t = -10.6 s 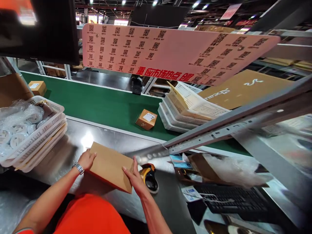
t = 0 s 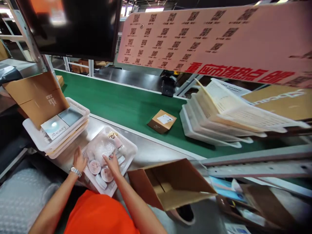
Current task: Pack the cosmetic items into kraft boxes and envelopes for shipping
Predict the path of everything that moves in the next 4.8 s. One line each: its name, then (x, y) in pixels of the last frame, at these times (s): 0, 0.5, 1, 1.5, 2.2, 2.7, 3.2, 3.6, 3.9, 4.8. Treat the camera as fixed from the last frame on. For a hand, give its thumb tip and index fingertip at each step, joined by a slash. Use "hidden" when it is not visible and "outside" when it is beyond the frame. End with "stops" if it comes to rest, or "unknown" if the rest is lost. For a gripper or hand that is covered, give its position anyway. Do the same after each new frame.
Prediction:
white plastic basket of cosmetics: (108, 159) (97, 159) (94, 154) stops
pinkish bubble wrap pouch: (101, 151) (109, 146) (96, 159) (88, 150) (85, 144) (85, 152) (91, 158) (103, 158) (98, 168) (71, 161)
left hand: (86, 157)/(81, 148) (74, 164)/(75, 155) (90, 159)/(88, 148) (80, 155)/(81, 144) (81, 144)/(82, 143) (76, 145)/(77, 146) (80, 146)/(80, 149) (87, 151)/(86, 145) (96, 161)/(99, 162) (62, 155)/(63, 154)

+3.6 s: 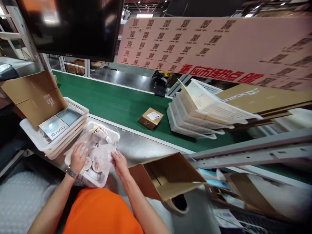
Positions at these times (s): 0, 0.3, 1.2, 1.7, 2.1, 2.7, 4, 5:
pinkish bubble wrap pouch: (103, 156) (99, 166) (71, 160) (81, 158) (91, 159) (100, 166) (119, 181) (119, 176)
round white cosmetic jar: hidden hidden (103, 152) (97, 167) (99, 163) (103, 160) (120, 180) (119, 175)
left hand: (88, 150)/(87, 144) (97, 160)/(101, 160) (63, 155)/(64, 154) (76, 151)/(77, 151) (85, 150)/(86, 151) (95, 154)/(96, 156) (114, 174)/(115, 176) (115, 172)/(114, 166)
right hand: (110, 151)/(112, 154) (99, 158)/(104, 161) (104, 153)/(103, 147) (97, 168)/(101, 164) (101, 163)/(103, 158) (104, 164)/(105, 160) unknown

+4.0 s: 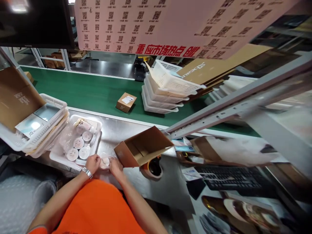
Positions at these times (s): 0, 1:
left hand: (99, 159)/(100, 160) (100, 157)/(99, 152)

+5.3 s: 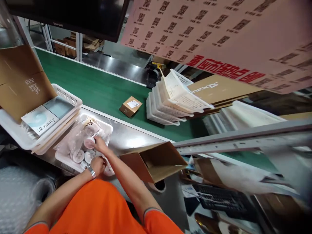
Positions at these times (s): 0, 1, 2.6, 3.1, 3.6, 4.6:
kraft cardboard box: (152, 162) (152, 162) (152, 162) (152, 162) (155, 157) (155, 156)
pinkish bubble wrap pouch: (108, 167) (109, 168) (132, 174) (160, 155) (158, 154) (154, 152)
pinkish bubble wrap pouch: (72, 139) (72, 139) (72, 139) (72, 139) (74, 140) (64, 153)
round white cosmetic jar: (89, 142) (109, 166) hidden hidden hidden hidden
left hand: (105, 164)/(106, 165) (107, 160)/(107, 164) (113, 162)/(113, 160) (79, 148)/(67, 138) (64, 148)/(63, 146) (49, 156)/(49, 157)
right hand: (91, 143)/(92, 142) (113, 174)/(113, 159) (149, 176)/(145, 179) (163, 149)/(167, 154) (160, 144)/(157, 142) (96, 148)/(95, 143)

